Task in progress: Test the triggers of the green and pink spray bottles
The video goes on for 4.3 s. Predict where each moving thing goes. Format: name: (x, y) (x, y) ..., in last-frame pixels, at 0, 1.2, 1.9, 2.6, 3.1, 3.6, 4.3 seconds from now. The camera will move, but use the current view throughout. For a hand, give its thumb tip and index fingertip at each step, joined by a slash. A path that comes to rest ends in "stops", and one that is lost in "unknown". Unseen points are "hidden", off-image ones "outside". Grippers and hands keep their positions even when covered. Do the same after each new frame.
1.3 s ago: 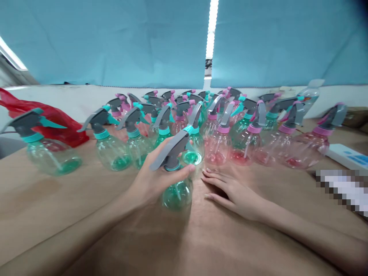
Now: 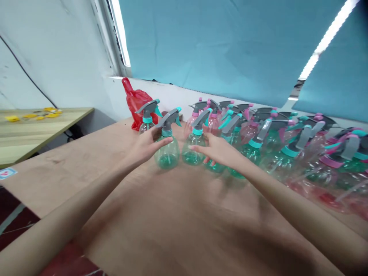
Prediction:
green spray bottle: (167, 143) (170, 135) (171, 129) stops
green spray bottle: (195, 142) (194, 144) (192, 147) (238, 211) (291, 207) (308, 202) (303, 201)
left hand: (173, 139)/(172, 127) (169, 137)/(162, 123) (173, 140)/(164, 128) (271, 196)/(267, 172) (311, 189)/(328, 174) (328, 189)/(346, 179) (324, 190)/(333, 176)
right hand: (190, 147)/(200, 132) (186, 148)/(196, 133) (185, 151)/(199, 134) (222, 232)/(225, 198) (294, 227)/(279, 201) (298, 230)/(279, 198) (299, 228)/(281, 199)

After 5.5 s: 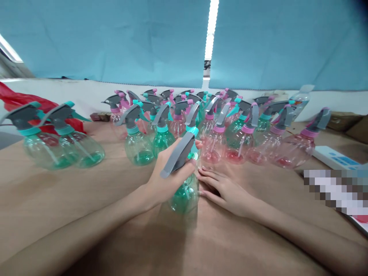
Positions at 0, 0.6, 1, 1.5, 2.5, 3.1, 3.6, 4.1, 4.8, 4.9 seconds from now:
green spray bottle: (183, 179) (181, 180) (178, 183) (170, 185) (172, 183) (171, 183) (171, 182) (171, 184) (168, 186) (168, 186)
left hand: (192, 163)/(199, 150) (193, 163)/(194, 159) (188, 164)/(195, 162) (180, 167)/(187, 160) (183, 167)/(189, 156) (183, 168)/(191, 153) (183, 168)/(189, 154) (184, 166)/(190, 152) (178, 168)/(183, 165) (178, 168)/(183, 164)

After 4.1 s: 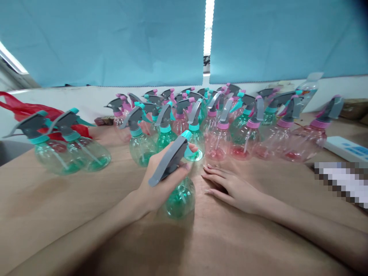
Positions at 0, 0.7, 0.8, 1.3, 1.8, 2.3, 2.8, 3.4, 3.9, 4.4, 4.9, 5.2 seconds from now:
left hand: (189, 165)/(195, 151) (184, 167)/(188, 164) (184, 167)/(189, 163) (184, 163)/(188, 147) (188, 164)/(190, 149) (187, 164)/(190, 149) (188, 165)/(190, 149) (185, 166)/(191, 153) (183, 169)/(187, 165) (184, 163)/(188, 144) (186, 163)/(190, 147) (185, 163)/(190, 147)

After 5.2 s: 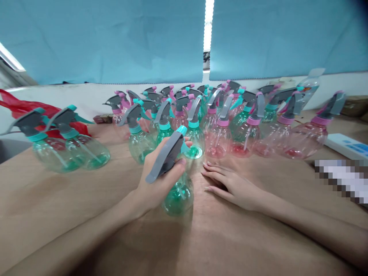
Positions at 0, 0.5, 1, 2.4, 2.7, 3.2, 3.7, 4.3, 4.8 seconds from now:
green spray bottle: (175, 179) (172, 183) (173, 182) (123, 176) (104, 161) (110, 149) (111, 147) (111, 142) (111, 142)
green spray bottle: (139, 139) (139, 139) (139, 139) (139, 139) (139, 139) (139, 139) (138, 144) (135, 152) (130, 187)
left hand: (184, 160)/(190, 144) (178, 164)/(185, 152) (180, 164)/(188, 147) (132, 171)/(125, 161) (110, 157)/(101, 143) (114, 146)/(110, 131) (115, 144)/(111, 136) (108, 145)/(103, 133) (123, 183)/(120, 149)
right hand: (208, 190)/(201, 173) (208, 190)/(200, 173) (208, 190)/(200, 173) (181, 173)/(178, 164) (132, 161)/(145, 147) (123, 150)/(146, 128) (126, 141)/(135, 136) (124, 150)/(134, 143) (123, 185)/(127, 175)

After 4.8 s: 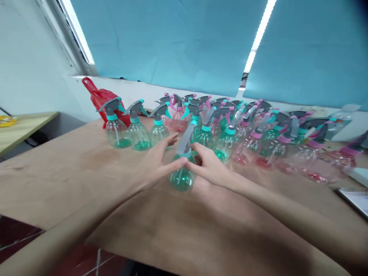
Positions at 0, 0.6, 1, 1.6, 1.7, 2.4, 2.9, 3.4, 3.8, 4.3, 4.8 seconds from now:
green spray bottle: (183, 164) (203, 180) (211, 168) (214, 159) stops
left hand: (186, 158)/(180, 135) (224, 158)/(224, 146) (226, 149)/(228, 141) (229, 143)/(230, 136) (229, 144)/(231, 137) (228, 144)/(232, 137) (227, 145)/(232, 138) (232, 149)/(235, 141) (227, 153)/(237, 140) (227, 151)/(232, 145) (227, 151)/(233, 143)
right hand: (182, 161)/(183, 155) (204, 183)/(204, 170) (217, 194)/(217, 173) (224, 188)/(220, 170) (224, 188)/(221, 170) unknown

